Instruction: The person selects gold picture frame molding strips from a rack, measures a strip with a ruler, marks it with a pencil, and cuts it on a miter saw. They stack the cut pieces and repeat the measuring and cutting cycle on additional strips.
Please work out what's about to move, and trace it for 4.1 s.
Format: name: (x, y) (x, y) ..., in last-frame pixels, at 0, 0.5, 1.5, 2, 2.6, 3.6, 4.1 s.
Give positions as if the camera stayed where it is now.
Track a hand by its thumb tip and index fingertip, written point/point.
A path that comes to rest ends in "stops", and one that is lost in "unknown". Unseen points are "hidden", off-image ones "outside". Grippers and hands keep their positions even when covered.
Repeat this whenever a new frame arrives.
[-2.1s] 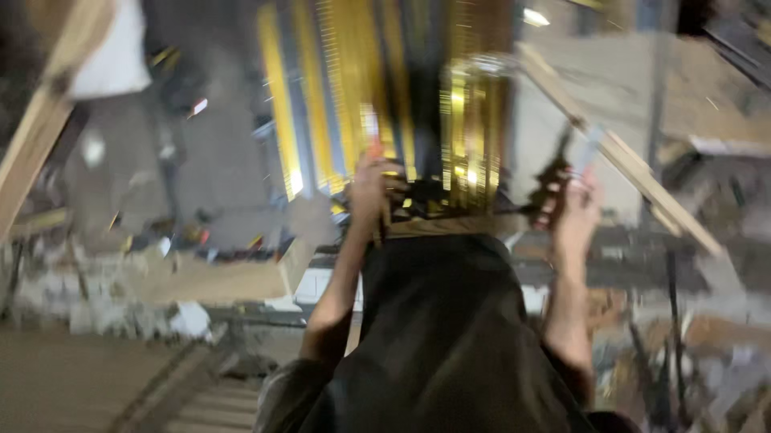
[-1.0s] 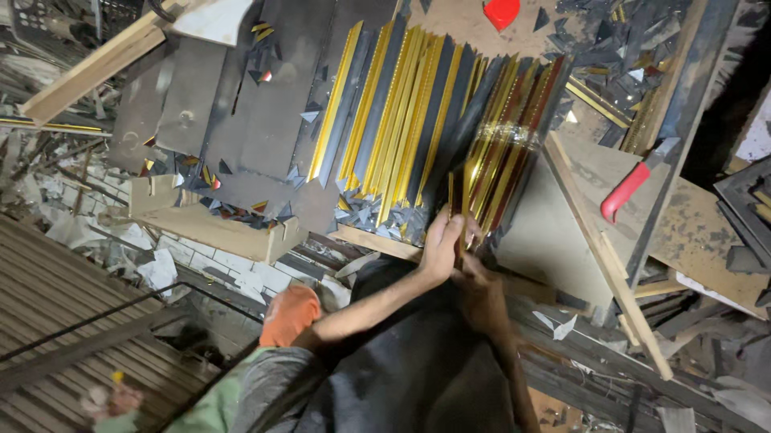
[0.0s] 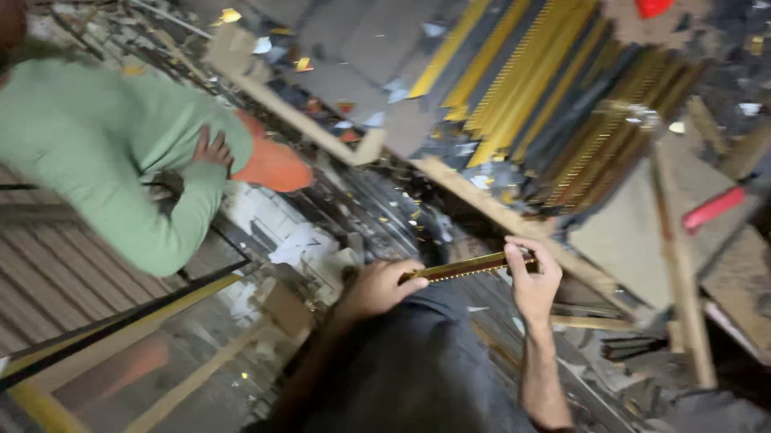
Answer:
short red and gold molding strip: (465, 267) (197, 278) (25, 160) (16, 151) outside outside outside
left hand: (426, 280)/(423, 270) (200, 308)/(202, 305) (39, 184)/(50, 187) (25, 166)/(37, 168) outside outside outside
right hand: (510, 247)/(511, 239) (293, 252)/(297, 226) (291, 164)/(311, 163) (233, 191)/(251, 190) (177, 169)/(186, 174) (108, 69)/(117, 81) (58, 44)/(66, 56)

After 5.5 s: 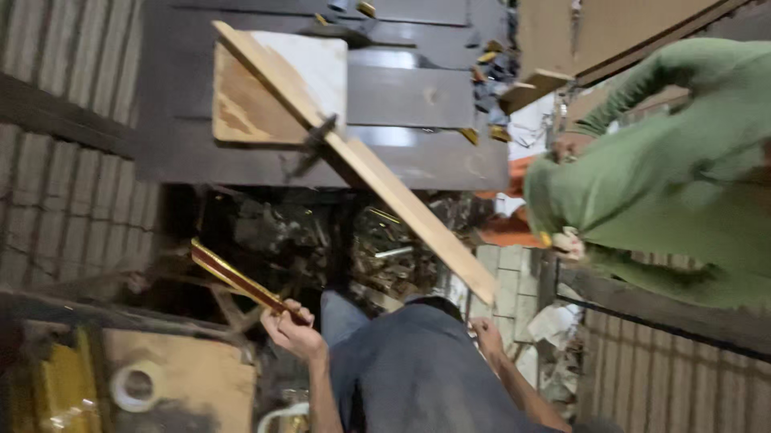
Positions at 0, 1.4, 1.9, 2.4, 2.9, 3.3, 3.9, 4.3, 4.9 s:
short red and gold molding strip: (247, 284) (80, 128) (96, 65) (147, 39) outside (310, 22) (280, 42) (278, 124) (311, 112)
wooden miter sled with long diagonal fence: (307, 114) (307, 114) (307, 114) (306, 116) (299, 118) (280, 119) (275, 120) (273, 117) (315, 116)
black C-clamp with wooden stop block: (316, 144) (316, 144) (316, 144) (332, 131) (322, 145) (305, 145) (300, 156) (294, 147) (299, 162)
left hand: (279, 313)/(277, 303) (133, 176)/(128, 156) (87, 108)/(102, 103) (116, 68)/(126, 55) outside outside (245, 5)/(264, 10) (236, 82)/(245, 81) outside
right hand: (470, 315)/(464, 316) (388, 290)/(384, 290) (342, 290)/(343, 291) (313, 137)/(332, 135) (304, 134)/(319, 148) (304, 144)/(301, 162) (306, 146)/(306, 157) (284, 147)/(281, 155) (301, 125)/(319, 112)

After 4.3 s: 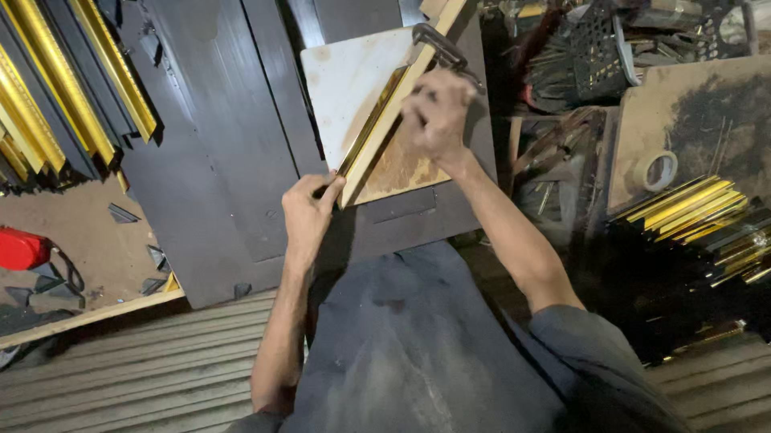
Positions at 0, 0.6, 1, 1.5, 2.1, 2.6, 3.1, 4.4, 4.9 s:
short red and gold molding strip: (371, 124) (340, 92) (360, 126) (370, 182) (570, 172) (687, 266) hidden hidden hidden
wooden miter sled with long diagonal fence: (392, 106) (371, 65) (390, 97) (399, 105) (401, 111) (400, 106) (417, 97) (407, 103) (407, 103)
black C-clamp with wooden stop block: (443, 51) (443, 51) (443, 51) (458, 72) (458, 77) (456, 79) (476, 55) (462, 47) (462, 47)
left hand: (338, 182)/(329, 176) (229, 199)/(234, 191) (246, 240)/(249, 242) (346, 218)/(338, 205) (395, 222)/(394, 197) (427, 213)/(422, 186) (470, 210)/(473, 185) (42, 204)/(20, 184) unknown
right hand: (405, 101)/(408, 108) (358, 102)/(338, 78) (374, 142)/(346, 129) (354, 204)/(351, 205) (546, 189)/(546, 185) (702, 281)/(709, 277) (708, 249)/(711, 244) (290, 238)/(289, 236) (167, 154)/(161, 142)

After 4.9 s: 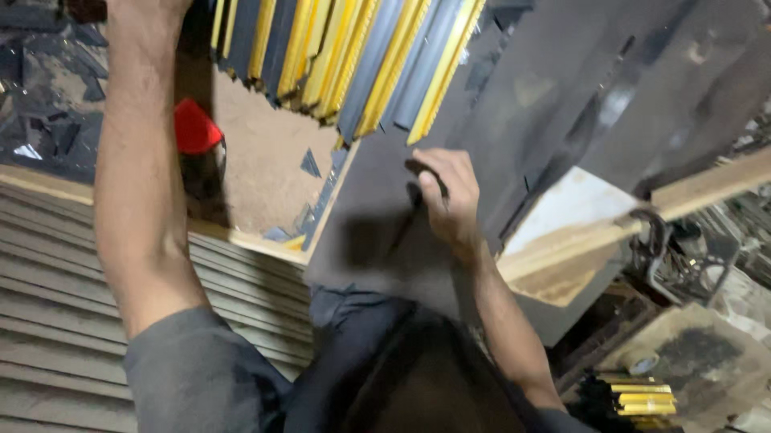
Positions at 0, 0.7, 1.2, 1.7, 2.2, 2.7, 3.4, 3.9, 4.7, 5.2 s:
wooden miter sled with long diagonal fence: (584, 238) (584, 238) (584, 238) (584, 238) (584, 238) (584, 238) (576, 246) (554, 257) stops
black C-clamp with wooden stop block: (654, 238) (654, 238) (654, 238) (654, 238) (654, 238) (654, 238) (654, 238) (654, 238) (601, 252) (601, 252)
bunch of gold and black molding strips: (337, 58) (352, 39) (295, 20) (311, 50) (321, 64) (323, 73) (327, 87) stops
right hand: (421, 170)/(418, 153) (470, 105)/(479, 80) (276, 27)/outside (266, 140)/(350, 94) (358, 238)/(381, 191) (460, 289)/(473, 274) (573, 252)/(606, 237) (533, 256)/(551, 242) (573, 259)/(571, 253) (568, 252)/(575, 254)

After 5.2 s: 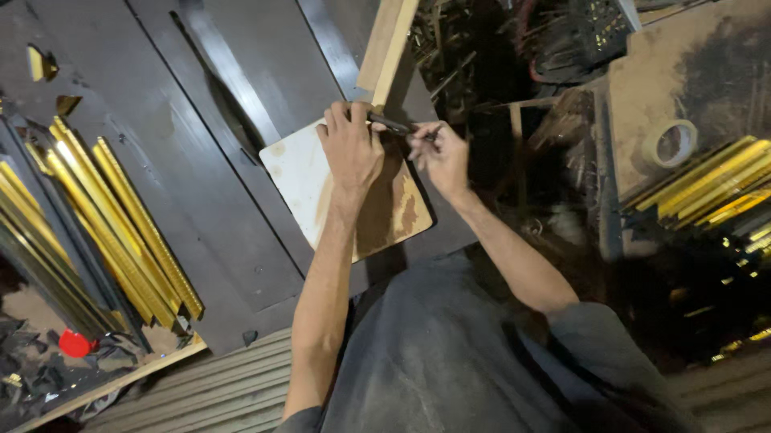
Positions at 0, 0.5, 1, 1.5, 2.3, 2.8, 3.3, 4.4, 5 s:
black C-clamp with wooden stop block: (393, 125) (388, 124) (392, 124) (395, 116) (410, 88) (411, 124) (398, 129) (398, 126) (490, 7)
left hand: (379, 124)/(368, 110) (379, 123)/(367, 112) (381, 119)/(367, 108) (390, 106)/(371, 89) (406, 93)/(385, 68) (399, 118)/(386, 104) (383, 135)/(375, 114) (376, 124)/(372, 109) (358, 93)/(349, 86)
right hand: (415, 139)/(420, 136) (416, 138)/(423, 134) (429, 131)/(435, 136) (466, 109)/(450, 129) (478, 106)/(466, 104) (434, 152)/(441, 138) (436, 120)/(440, 120) (407, 138)/(410, 114) (480, 1)/outside

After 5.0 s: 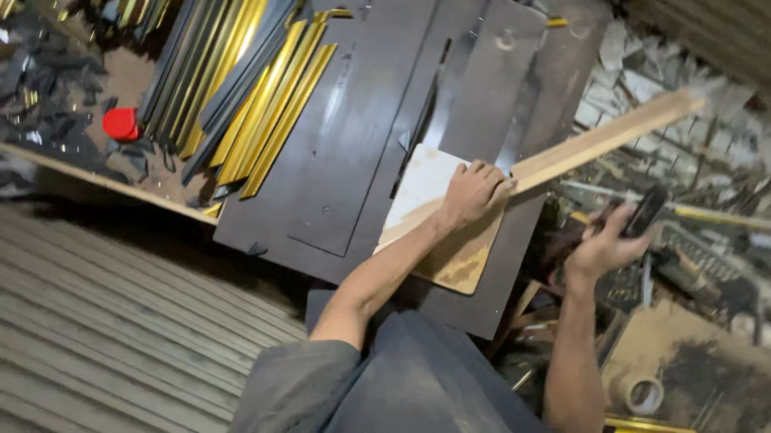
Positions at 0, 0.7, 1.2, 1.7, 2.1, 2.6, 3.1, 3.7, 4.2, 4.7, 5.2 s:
wooden miter sled with long diagonal fence: (458, 210) (458, 210) (458, 210) (458, 210) (458, 210) (458, 210) (455, 220) (452, 229) (450, 232) (451, 219) (458, 147)
black C-clamp with wooden stop block: (638, 214) (287, 210) stops
gold molding strip: hidden hidden (238, 82) (314, 166) (301, 153) (267, 147) (450, 211) (447, 218) (446, 223) (435, 213) (430, 138)
left hand: (509, 186)/(503, 178) (310, 202)/(286, 200) (219, 135)/(212, 139) (268, 193)/(263, 181) (272, 194)/(254, 185) (226, 193)/(225, 190) (364, 250)/(364, 238) (364, 256)/(366, 242) (364, 262)/(363, 252) (336, 254)/(326, 236) (329, 243)/(312, 228)
right hand: (630, 207)/(641, 197) (446, 265)/(447, 256) (464, 272)/(464, 270) (446, 278)/(446, 274) (454, 277)/(453, 271) (438, 278)/(439, 271) (400, 229)/(401, 225) (419, 253)/(410, 231) (418, 256)/(408, 238) (424, 230)/(412, 216) (460, 143)/(458, 137)

